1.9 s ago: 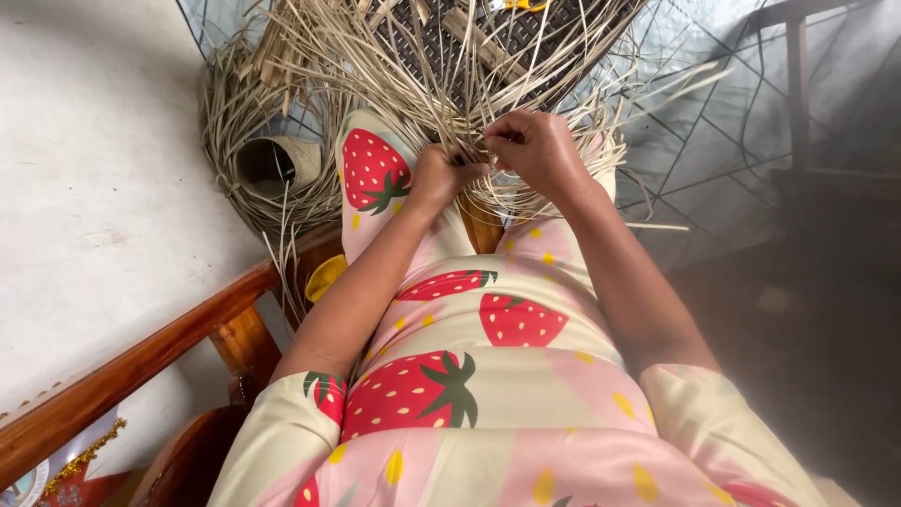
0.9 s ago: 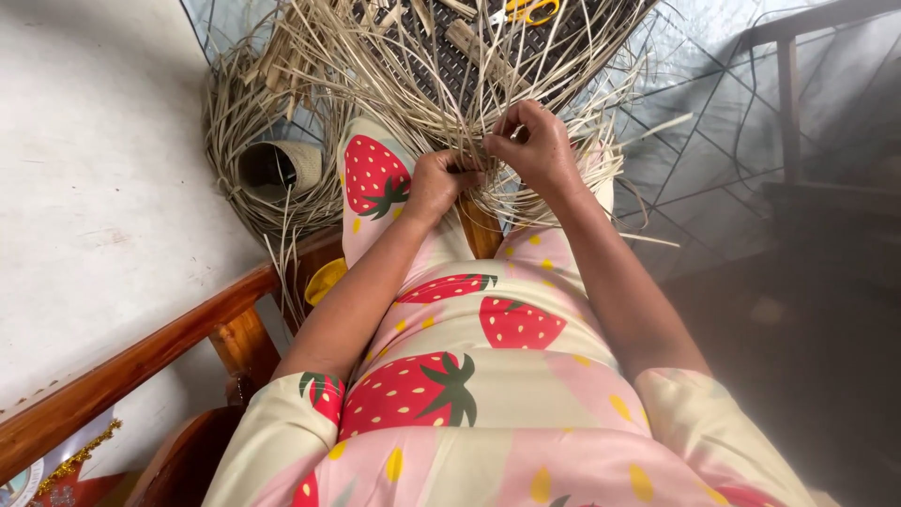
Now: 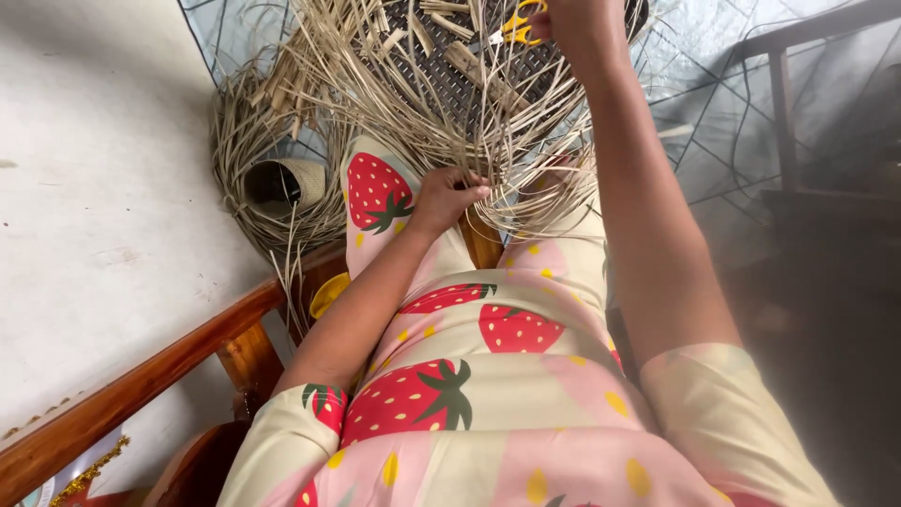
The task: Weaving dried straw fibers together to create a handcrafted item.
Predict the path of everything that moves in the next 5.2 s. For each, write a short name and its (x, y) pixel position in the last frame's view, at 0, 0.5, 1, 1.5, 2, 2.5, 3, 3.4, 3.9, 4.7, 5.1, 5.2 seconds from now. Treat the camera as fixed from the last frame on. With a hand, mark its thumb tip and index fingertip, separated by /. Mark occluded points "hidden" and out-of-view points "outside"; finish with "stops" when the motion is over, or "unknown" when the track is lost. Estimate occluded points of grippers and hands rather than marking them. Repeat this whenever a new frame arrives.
partly woven straw piece with long loose strands: (481, 161) (481, 152) (477, 158) (475, 157) (462, 161) (472, 158) (470, 154) (471, 156) (468, 149) (473, 150) (482, 187) (483, 190)
left hand: (488, 192)/(482, 187) (482, 171)/(476, 166) (486, 182)/(477, 174) (479, 182)/(474, 175) (482, 182)/(478, 171) (475, 170)/(466, 176) (476, 170)/(466, 168) (470, 166)/(456, 181) (475, 167)/(465, 165) (474, 166)/(441, 167) (493, 154)/(495, 152) (493, 155)/(492, 153)
right hand: outside (492, 202)/(496, 197) (500, 187)/(502, 172) (502, 194)/(497, 180) (480, 164)/(477, 156) (490, 186)/(493, 184) (486, 184)/(488, 176) (486, 180)/(486, 173) (490, 237)/(489, 232) (487, 171)/(486, 154) (486, 174)/(490, 167) (484, 173)/(490, 166)

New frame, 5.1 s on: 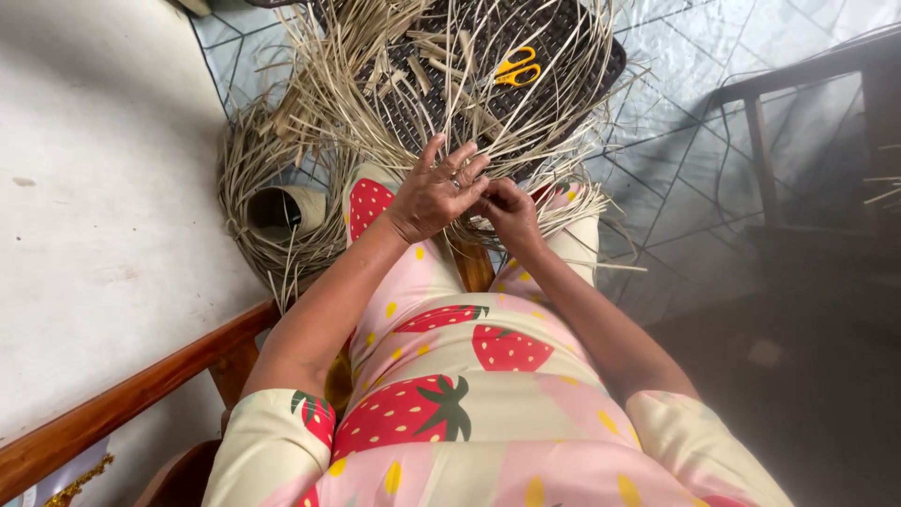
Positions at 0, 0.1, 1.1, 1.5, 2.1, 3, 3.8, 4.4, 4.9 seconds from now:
partly woven straw piece with long loose strands: (470, 211) (471, 215) (467, 223) (456, 198) (457, 200) stops
left hand: (481, 181)/(484, 179) (481, 182)/(480, 180) (460, 154)/(475, 141) (444, 118)/(441, 126) unknown
right hand: (475, 200)/(478, 194) (473, 199)/(478, 193) (473, 209)/(477, 205) (474, 210)/(476, 207) (476, 212)/(471, 206) (474, 201)/(470, 194) (472, 209)/(478, 201) (470, 227)/(471, 219) (476, 223)/(474, 211)

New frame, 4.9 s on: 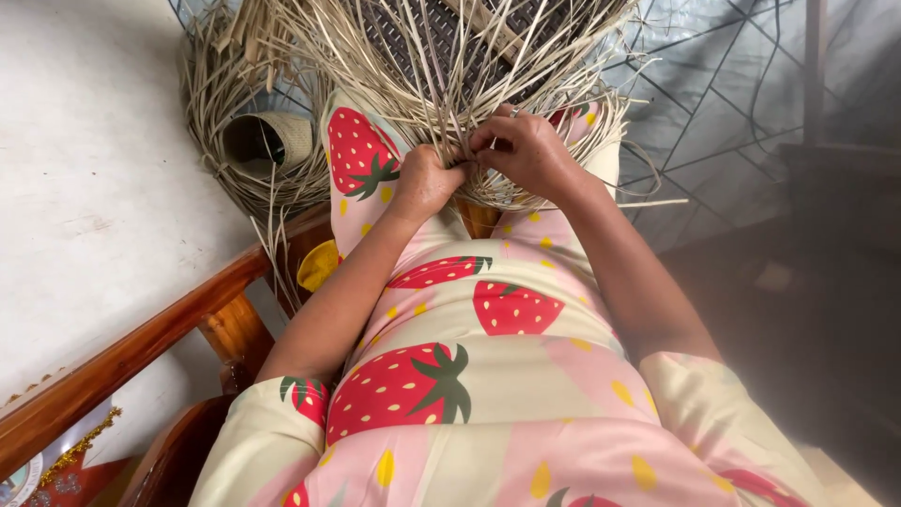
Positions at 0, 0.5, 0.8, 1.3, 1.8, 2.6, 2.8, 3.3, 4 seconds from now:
partly woven straw piece with long loose strands: (459, 141) (461, 144) (473, 146) (474, 145) (473, 143) (475, 142) (476, 139) (479, 136) (476, 130)
left hand: (480, 168)/(473, 163) (473, 177)/(476, 168) (470, 172)/(475, 162) (469, 167)/(476, 158) (469, 171)/(473, 162) (481, 158)/(474, 157) (476, 148)/(470, 157) (472, 151)/(466, 149) (482, 150)/(468, 148)
right hand: (478, 163)/(476, 149) (470, 137)/(477, 136) (486, 125)/(486, 119) (493, 148)/(490, 140) (493, 135)/(478, 125) (502, 168)/(498, 173) (497, 176)/(487, 173) (518, 170)/(512, 165) (494, 162)/(489, 156)

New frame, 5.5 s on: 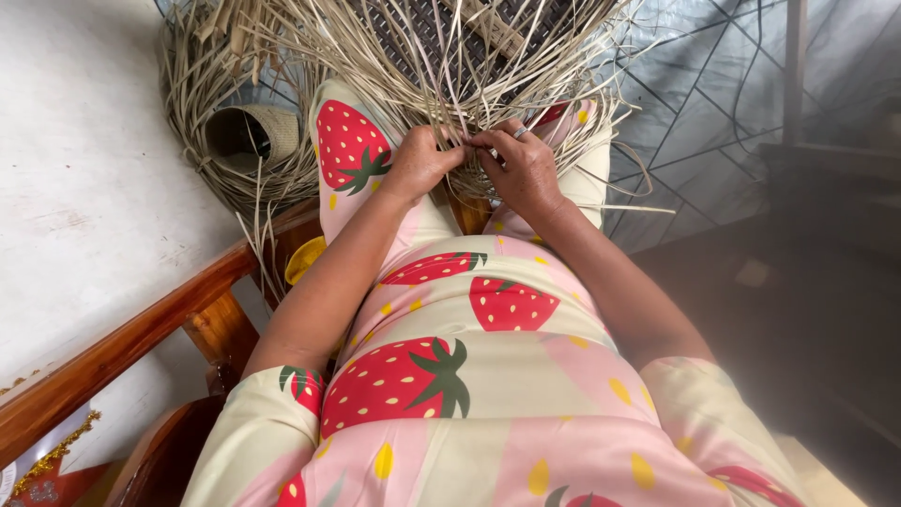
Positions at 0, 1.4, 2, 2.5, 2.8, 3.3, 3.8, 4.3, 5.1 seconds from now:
left hand: (478, 136)/(450, 158) (465, 169)/(446, 170) (463, 172)/(451, 173) (454, 179)/(453, 172) (460, 173)/(460, 162) (459, 174)/(465, 163) (452, 175)/(461, 175) (464, 170)/(467, 172) (468, 170)/(469, 161)
right hand: (480, 147)/(476, 141) (479, 161)/(482, 154) (478, 164)/(477, 159) (483, 166)/(481, 165) stops

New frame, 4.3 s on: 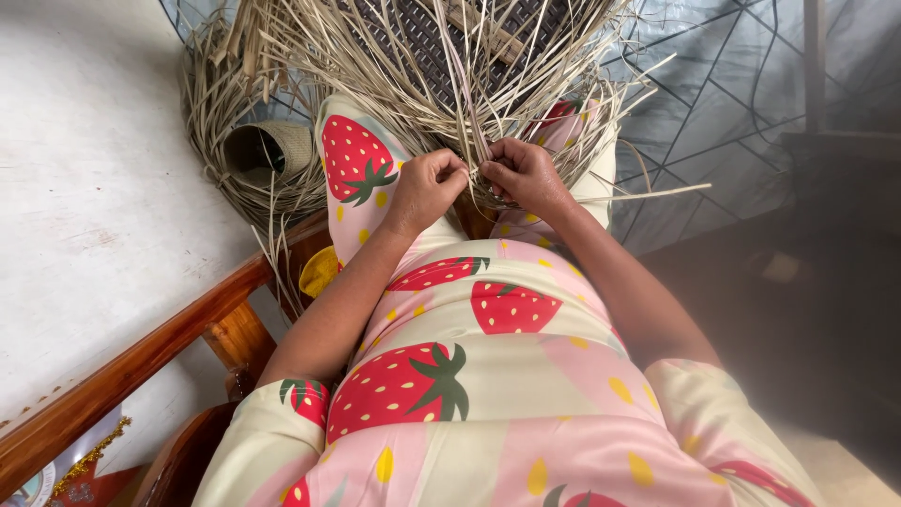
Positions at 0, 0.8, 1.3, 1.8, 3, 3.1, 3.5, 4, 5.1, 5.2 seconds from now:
left hand: (464, 176)/(467, 178) (468, 175)/(469, 167) (469, 179)/(465, 167) (471, 179)/(468, 175) (474, 174)/(475, 167) (476, 171)/(477, 164) (473, 168)/(474, 162) (474, 167)/(476, 158) (472, 181)/(474, 177) (472, 180)/(472, 178)
right hand: (487, 168)/(485, 166) (489, 167)/(487, 166) (489, 168)/(487, 167) (489, 166)/(487, 164) (479, 170)/(475, 157) (483, 171)/(486, 159) (483, 196)/(489, 191) (485, 184)/(489, 170) (481, 163)/(484, 164) (482, 159)/(485, 160)

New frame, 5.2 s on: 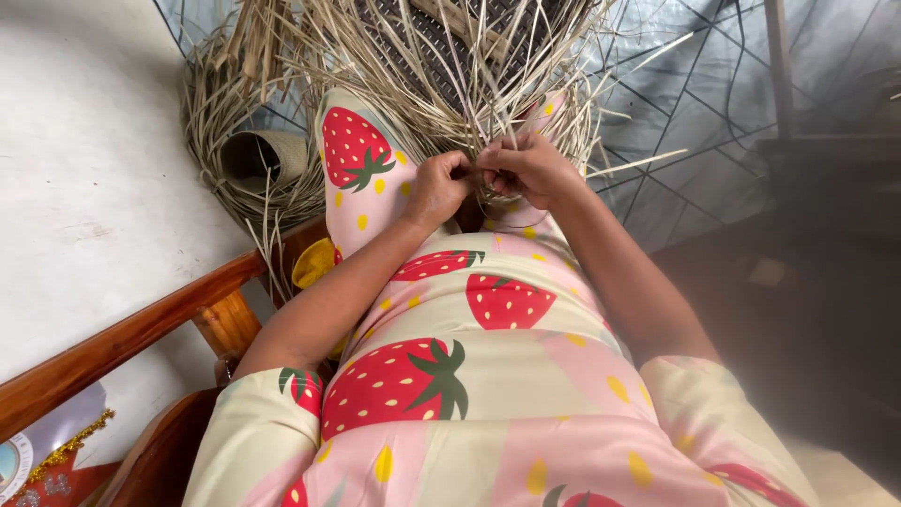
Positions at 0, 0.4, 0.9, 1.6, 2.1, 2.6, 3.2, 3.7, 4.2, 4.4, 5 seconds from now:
left hand: (475, 179)/(475, 177) (473, 172)/(472, 169) (478, 173)/(478, 168) (469, 161)/(469, 158) (475, 166)/(477, 160) (481, 169)/(483, 166) (475, 176)/(474, 176) (477, 176)/(478, 169) stops
right hand: (486, 157)/(489, 157) (490, 170)/(488, 156) (484, 156)/(491, 149) (494, 156)/(493, 136) (485, 174)/(509, 175) (485, 161)/(486, 164) (490, 158)/(499, 154) (497, 150)/(502, 147) (495, 151)/(495, 138) (488, 161)/(498, 164) (497, 190)/(505, 184)

